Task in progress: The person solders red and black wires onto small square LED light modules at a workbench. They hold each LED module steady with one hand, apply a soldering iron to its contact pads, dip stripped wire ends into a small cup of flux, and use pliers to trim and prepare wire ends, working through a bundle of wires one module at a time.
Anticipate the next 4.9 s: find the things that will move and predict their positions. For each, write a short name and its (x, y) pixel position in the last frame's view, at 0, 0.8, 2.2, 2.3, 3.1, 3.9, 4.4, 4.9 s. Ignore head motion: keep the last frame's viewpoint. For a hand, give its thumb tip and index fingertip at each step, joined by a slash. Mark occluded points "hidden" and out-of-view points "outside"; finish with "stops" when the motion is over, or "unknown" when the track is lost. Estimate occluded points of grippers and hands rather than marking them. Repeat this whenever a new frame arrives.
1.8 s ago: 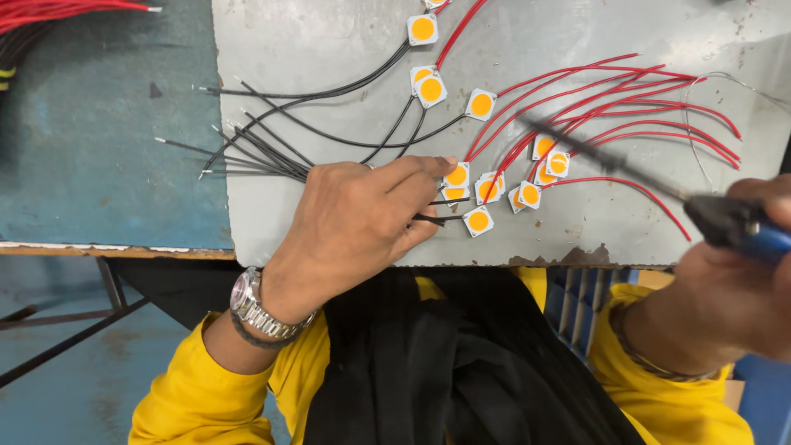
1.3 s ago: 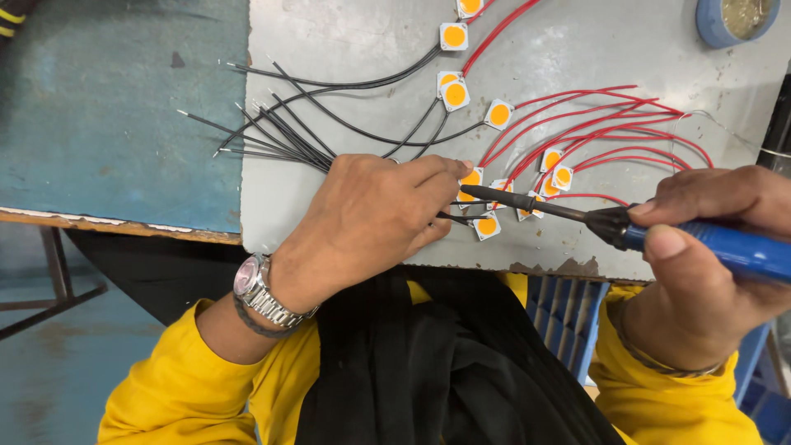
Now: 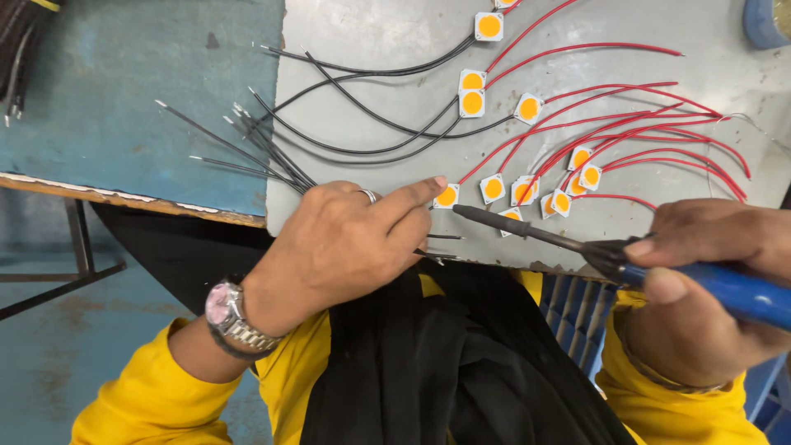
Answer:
blue-handled soldering iron: (624, 263) (600, 261) (624, 191) (566, 186) (521, 176) (685, 242) (614, 278) (596, 287)
small bunch of black wires: (284, 169) (287, 176) (281, 181) (270, 192) (296, 182) (313, 188) stops
square LED module: (446, 195) (440, 190) (437, 183) (477, 160) stops
square LED module: (493, 188) (493, 188) (493, 188) (493, 188) (466, 200) stops
left hand: (408, 225)/(398, 223) (408, 226)/(399, 231) (416, 225)/(406, 214) (408, 206)/(411, 179) (436, 234)/(439, 221) (448, 234)/(434, 228) (451, 236)/(432, 236) (442, 233)/(431, 232)
right hand: (680, 259)/(674, 248) (617, 262)/(627, 248) (598, 243)/(614, 200) (525, 221)/(546, 193) (465, 211)/(503, 180) (657, 251)/(695, 246) (636, 296)/(641, 270) (591, 302)/(595, 278)

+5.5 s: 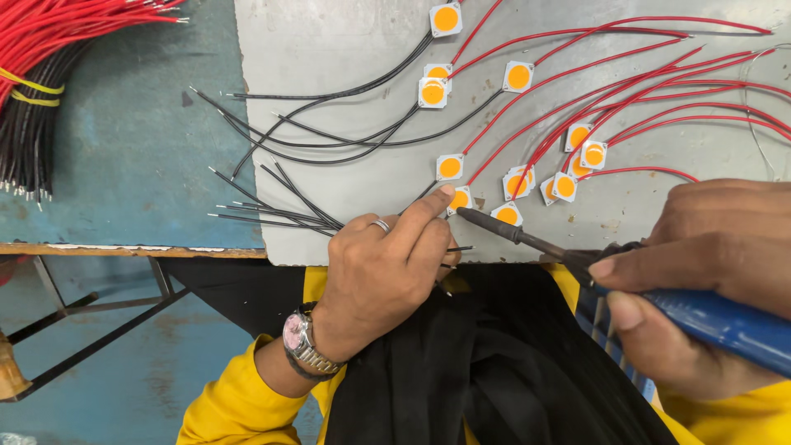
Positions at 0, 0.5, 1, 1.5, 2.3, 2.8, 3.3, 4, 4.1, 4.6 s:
blue-handled soldering iron: (612, 273) (584, 205) (533, 191) (535, 190) (534, 189) (739, 227) (629, 277) (622, 293) (634, 288) (608, 291)
small bunch of black wires: (303, 216) (272, 241) (308, 215) (300, 212) (316, 213) stops
square LED module: (459, 200) (461, 160) stops
square LED module: (507, 216) (507, 216) (466, 220) (465, 223) (465, 214) (468, 210) stops
left hand: (443, 235)/(424, 233) (416, 234)/(417, 208) (432, 237)/(437, 210) (439, 254)/(433, 252) (443, 248)/(429, 257) (447, 252)/(431, 248) stops
right hand: (624, 294)/(631, 267) (551, 237)/(566, 225) (495, 236)/(518, 219) (495, 234)/(524, 219) (497, 235)/(517, 216) (729, 234)/outside (646, 288)/(655, 262) (634, 312)/(634, 283) (646, 310)/(645, 275) (596, 300)/(605, 280)

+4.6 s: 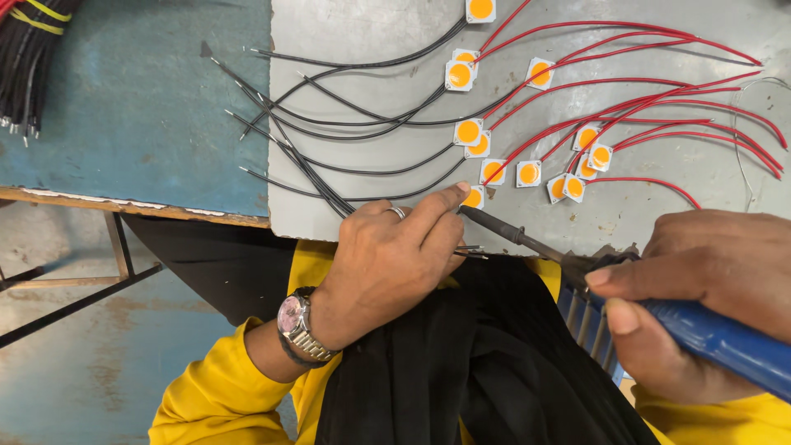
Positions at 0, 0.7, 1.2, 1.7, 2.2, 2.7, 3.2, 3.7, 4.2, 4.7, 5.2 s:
blue-handled soldering iron: (612, 279) (629, 276) (645, 265) (641, 144) outside outside (743, 220) (647, 220) (639, 224) (664, 241) (650, 244)
small bunch of black wires: (321, 185) (320, 185) (312, 183) (307, 151) (316, 148) (335, 133) (329, 124) stops
square LED module: (472, 198) (471, 199) (466, 184) (486, 130) stops
left hand: (453, 240)/(440, 230) (454, 245)/(437, 233) (448, 224)/(437, 213) (423, 185)/(430, 164) (461, 200)/(464, 187) (467, 204)/(456, 194) (463, 198)/(456, 182) (470, 196)/(462, 179) (474, 194)/(468, 173) (474, 195)/(473, 172) (472, 193)/(466, 175)
right hand: (599, 287)/(610, 269) (643, 298)/(644, 271) (681, 282)/(682, 254) (632, 219)/(642, 168) outside outside/(783, 186) (773, 254)/(755, 210) (704, 223)/(693, 217) (660, 221)/(664, 210) (677, 244)/(682, 226) (635, 247)/(638, 228)

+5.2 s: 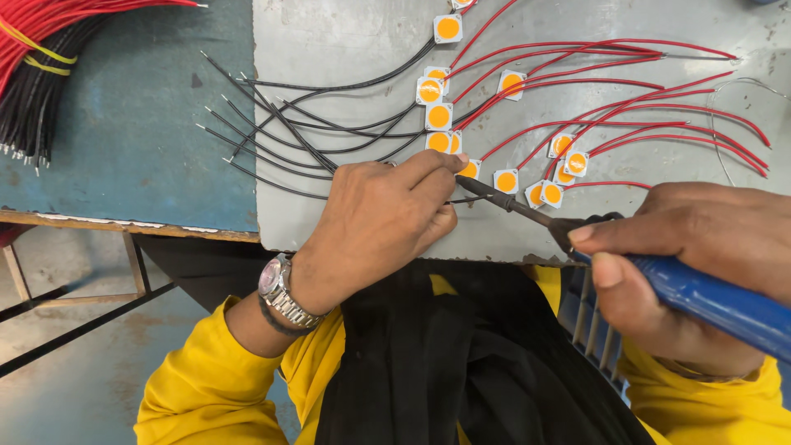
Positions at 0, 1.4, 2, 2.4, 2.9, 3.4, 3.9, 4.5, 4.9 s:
blue-handled soldering iron: (606, 245) (563, 166) (608, 176) (644, 187) (683, 256) (631, 252) (623, 257) (637, 255) (689, 211)
small bunch of black wires: (307, 143) (273, 167) (332, 175) (357, 179) (353, 177) (348, 176) stops
square LED module: (468, 169) (476, 126) stops
left hand: (447, 202)/(439, 184) (430, 174)/(433, 156) (470, 217)/(470, 208) (468, 212)/(460, 222) (466, 216)/(458, 221) (469, 217)/(458, 218) (469, 218)/(458, 217) (470, 218)/(463, 211) (468, 219)/(459, 217)
right hand: (591, 248)/(594, 230) (531, 204)/(542, 179) (567, 214)/(596, 198) (620, 233)/(637, 204) (693, 266)/(690, 244) (640, 262)/(647, 243) (602, 268)/(615, 249) (635, 273)/(646, 252) (698, 251)/(713, 208)

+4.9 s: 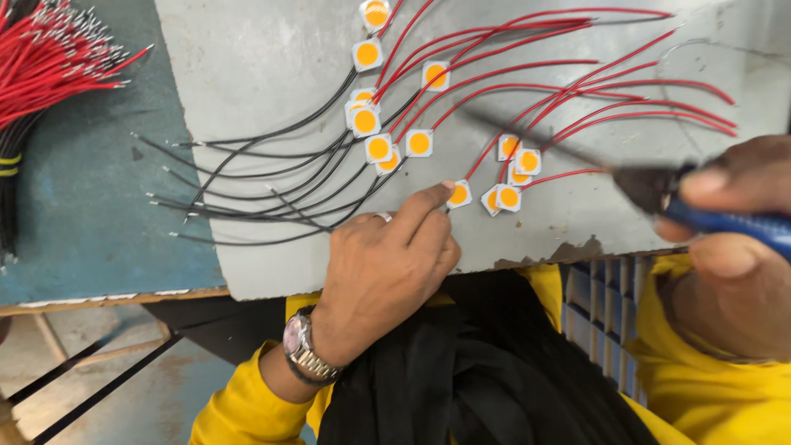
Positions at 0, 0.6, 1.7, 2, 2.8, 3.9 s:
blue-handled soldering iron: (655, 194) (585, 166) (601, 172) (583, 201) (678, 233) (655, 314)
small bunch of black wires: (303, 214) (279, 211) (339, 232) (321, 229) (335, 208) (344, 212)
square LED module: (457, 194) (447, 142) stops
square LED module: (508, 197) (508, 197) (521, 202) (507, 229) (497, 243) (499, 241)
square LED module: (492, 200) (492, 200) (503, 201) (490, 201) (485, 184) (485, 184)
left hand: (437, 232)/(426, 233) (416, 220)/(414, 204) (477, 248)/(463, 252) (460, 240)/(450, 241) (465, 275)/(458, 260) (469, 269)/(457, 266)
right hand: (670, 239)/(682, 186) (532, 221)/(569, 190) (565, 219)/(596, 197) (553, 239)/(574, 225) (677, 256)/(714, 250) (680, 334)/(677, 313)

